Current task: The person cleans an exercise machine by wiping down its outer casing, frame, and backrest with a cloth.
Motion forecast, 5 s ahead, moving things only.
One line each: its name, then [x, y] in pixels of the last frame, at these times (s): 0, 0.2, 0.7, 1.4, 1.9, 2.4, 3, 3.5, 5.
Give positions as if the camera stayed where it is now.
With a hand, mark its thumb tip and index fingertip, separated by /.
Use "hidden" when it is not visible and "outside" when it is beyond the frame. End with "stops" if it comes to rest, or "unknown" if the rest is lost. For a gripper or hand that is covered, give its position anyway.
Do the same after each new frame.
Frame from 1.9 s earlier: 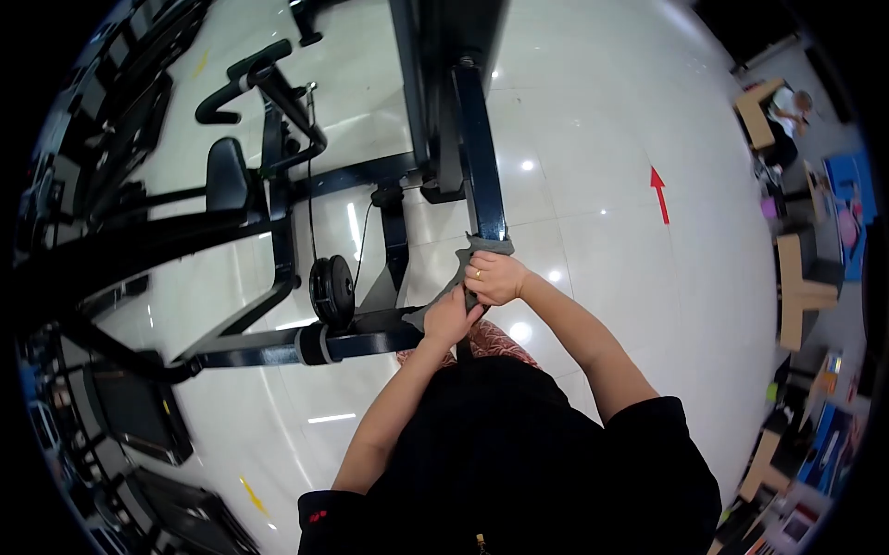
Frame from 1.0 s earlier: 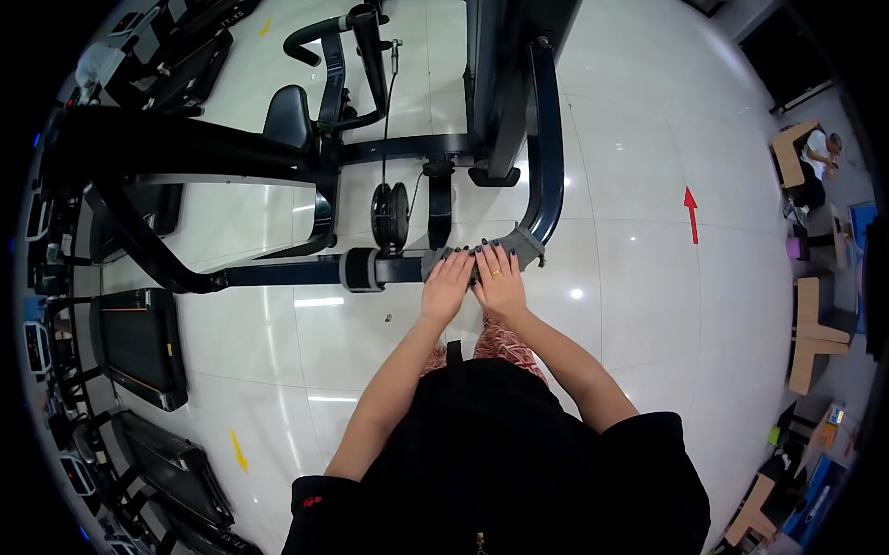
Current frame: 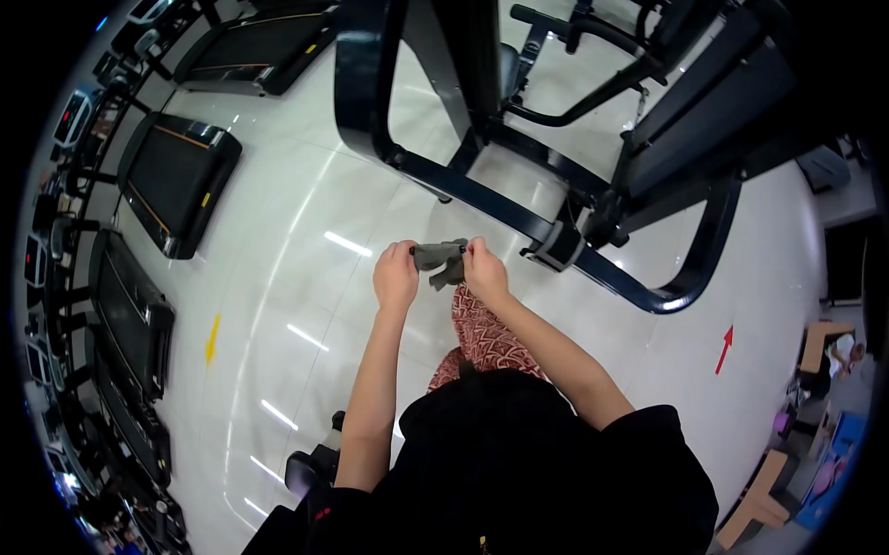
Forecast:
grey cleaning cloth: [442, 259] [417, 238] [463, 179] [460, 186] [455, 178] [450, 171] [502, 199] [536, 216] [436, 164]
left hand: [409, 255]/[413, 245] [384, 224]/[388, 215] [457, 138]/[466, 128] [457, 169]/[460, 161] [456, 172]/[451, 171] [447, 176]/[447, 171] [497, 199]/[497, 190] [530, 221]/[529, 211] [423, 178]/[426, 165]
right hand: [466, 251]/[472, 248] [441, 226]/[445, 223] [512, 159]/[512, 153] [467, 197]/[479, 189] [482, 151]/[494, 144] [456, 163]/[459, 174] [512, 198]/[516, 205] [544, 219]/[548, 227] [437, 165]/[441, 169]

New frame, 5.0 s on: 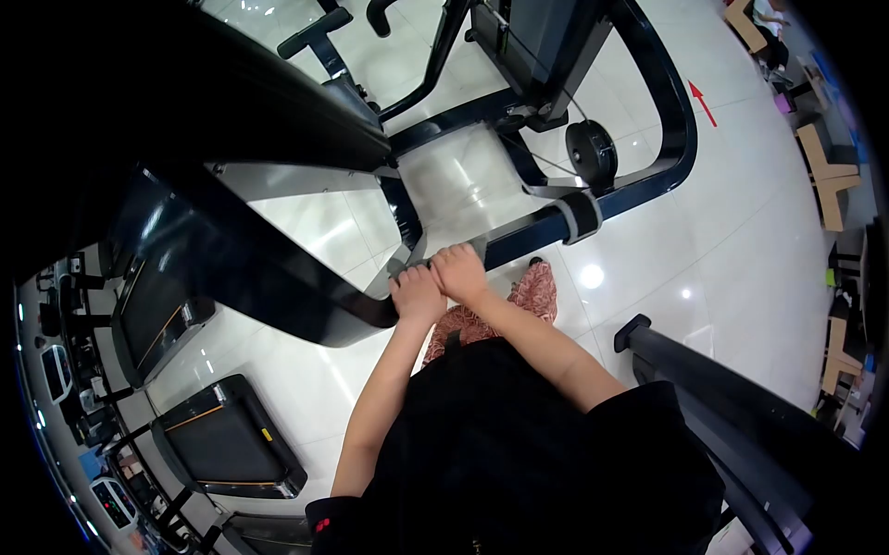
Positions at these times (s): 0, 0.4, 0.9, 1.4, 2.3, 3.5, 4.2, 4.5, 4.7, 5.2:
grey cleaning cloth: [432, 265] [491, 238] [543, 213] [543, 212] [462, 247] [584, 205] [590, 198] stops
grey strap with purple stripes and black velcro: [576, 215] [576, 215] [576, 215] [576, 215] [576, 215] [651, 157] [586, 66] [587, 111] [593, 104] [603, 86]
left hand: [437, 288]/[423, 273] [498, 256]/[486, 244] [579, 223]/[563, 204] [586, 229]/[567, 198] [481, 272]/[462, 244] [609, 221]/[596, 191] [613, 213]/[603, 185] stops
right hand: [434, 267]/[440, 264] [499, 241]/[500, 235] [575, 210]/[577, 206] [575, 205]/[574, 201] [480, 241]/[481, 231] [677, 172]/[679, 149] [632, 96]/[621, 63] [605, 133]/[596, 103] [622, 129]/[608, 100] [644, 122]/[621, 102]

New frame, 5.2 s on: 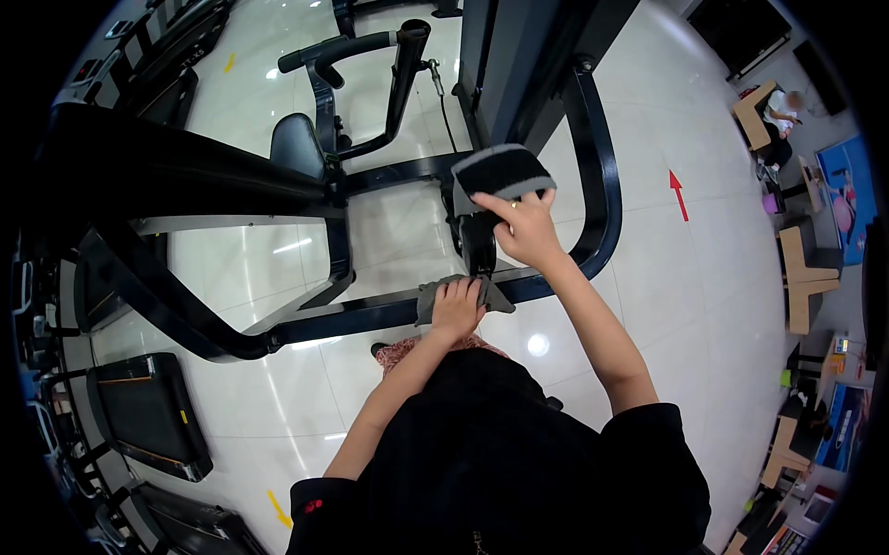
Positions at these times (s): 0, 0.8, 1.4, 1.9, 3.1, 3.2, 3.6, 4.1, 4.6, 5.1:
grey strap with purple stripes and black velcro: [500, 176] [495, 199] [482, 209] [461, 197] [427, 230] [434, 224] [444, 222] [429, 231] [425, 212] [427, 206]
left hand: [483, 309]/[477, 279] [483, 310]/[476, 279] [468, 252]/[449, 220] [459, 216]/[459, 194] [391, 235]/[383, 212] [374, 238]/[370, 215] [346, 244]/[354, 238] [370, 267]/[377, 263] [397, 253]/[401, 239] [394, 248]/[393, 252]
right hand: [505, 225]/[479, 202] [523, 229]/[509, 203] [512, 236]/[501, 207] [494, 242]/[512, 201] [473, 210]/[478, 223] [487, 196]/[485, 210] [509, 180]/[498, 184] [419, 185]/[415, 176] [446, 198]/[460, 191] [457, 204]/[462, 149]

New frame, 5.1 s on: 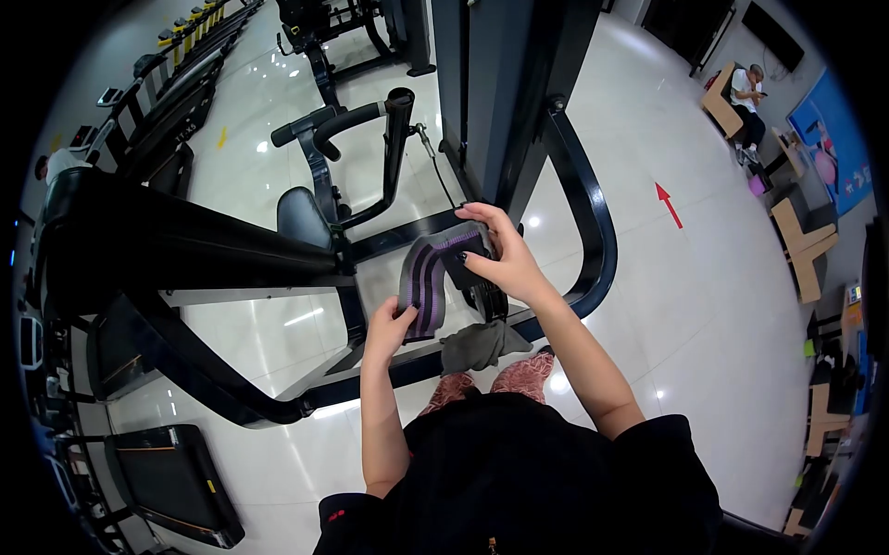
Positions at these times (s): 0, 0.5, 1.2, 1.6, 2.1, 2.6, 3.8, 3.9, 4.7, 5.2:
grey strap with purple stripes and black velcro: [433, 264] [457, 272] [470, 272] [453, 294] [449, 297] [448, 300] [465, 292] [462, 293] [464, 295] [463, 302]
left hand: [415, 305]/[414, 309] [412, 307]/[403, 303] [432, 293]/[425, 276] [434, 304]/[426, 291] [437, 297]/[437, 299] [428, 308]/[428, 306] [443, 295]/[443, 296] [443, 296]/[442, 298] [443, 298]/[444, 300] [449, 300]/[447, 304]
right hand: [468, 257]/[465, 208] [526, 235]/[532, 211] [506, 249]/[498, 233] [455, 269]/[448, 245] [454, 315]/[457, 251] [489, 250]/[475, 257] [510, 258]/[500, 229] [501, 261]/[497, 229] [500, 272]/[501, 241] [508, 271]/[502, 252]

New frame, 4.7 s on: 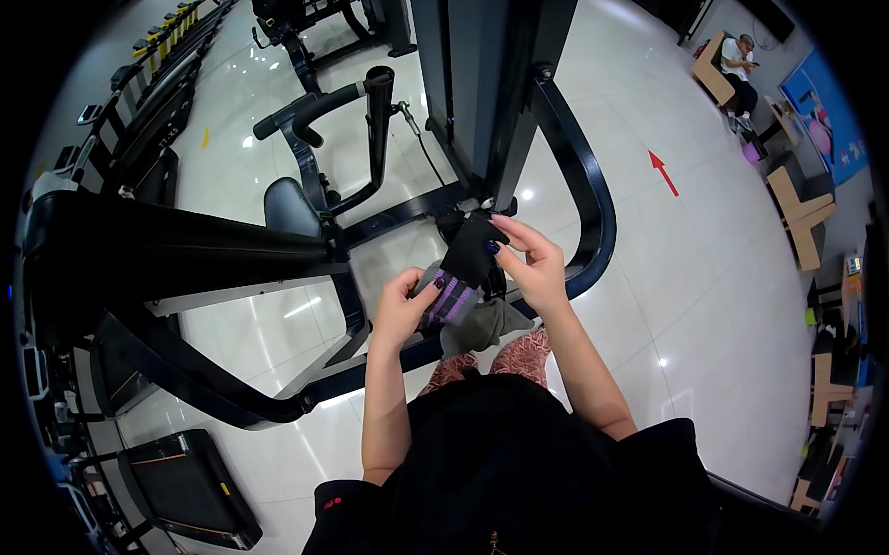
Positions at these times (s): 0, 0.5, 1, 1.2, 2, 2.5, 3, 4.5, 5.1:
grey strap with purple stripes and black velcro: [458, 277] [457, 285] [442, 294] [443, 294] [455, 296] [454, 304] [437, 300] [567, 102] [427, 205]
left hand: [437, 282]/[438, 284] [442, 284]/[441, 289] [434, 283]/[433, 288] [433, 284]/[434, 289] [442, 295]/[437, 290] [448, 294]/[446, 288] [429, 287]/[428, 288] [403, 280]/[405, 266] [391, 286]/[393, 274]
right hand: [495, 251]/[494, 218] [503, 249]/[497, 229] [472, 291]/[453, 281] [470, 299]/[454, 279] [464, 273]/[459, 265] [461, 273]/[466, 277] [455, 279]/[457, 285] [626, 104]/[607, 100] [421, 205]/[428, 214]

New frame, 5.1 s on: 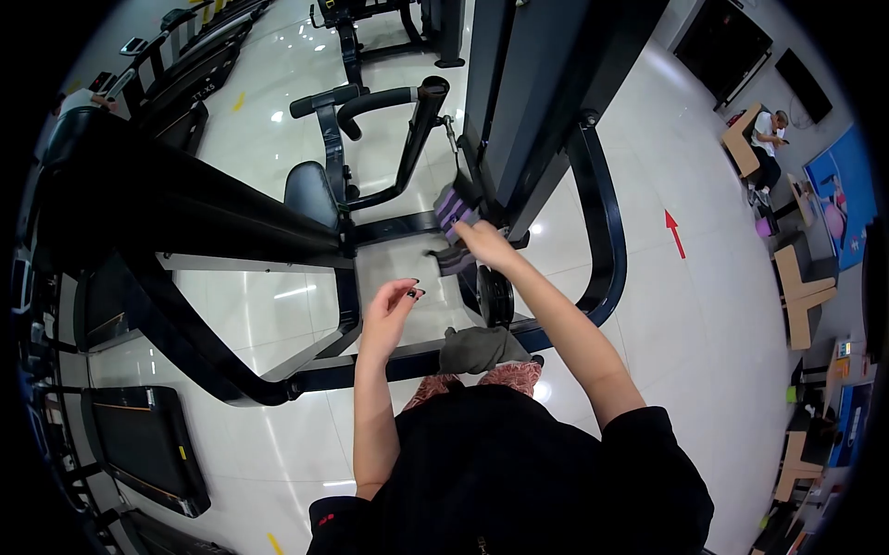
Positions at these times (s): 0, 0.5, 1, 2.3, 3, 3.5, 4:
grey cleaning cloth: [481, 348] [481, 348] [481, 348] [531, 329] [591, 318] [526, 342] [408, 368]
grey strap with purple stripes and black velcro: [454, 222] [476, 239] [461, 251] [472, 245] stops
left hand: [410, 294]/[413, 282] [417, 295]/[419, 283] [432, 308]/[435, 298] [510, 368]/[495, 341] [584, 358]/[567, 326] [530, 371]/[517, 345] [420, 392]/[412, 364]
right hand: [453, 222]/[456, 232] [472, 270]/[470, 242] [483, 265]/[480, 244] [489, 367]/[482, 340] [564, 334]/[563, 311] [516, 350]/[524, 326] [412, 375]/[425, 349]

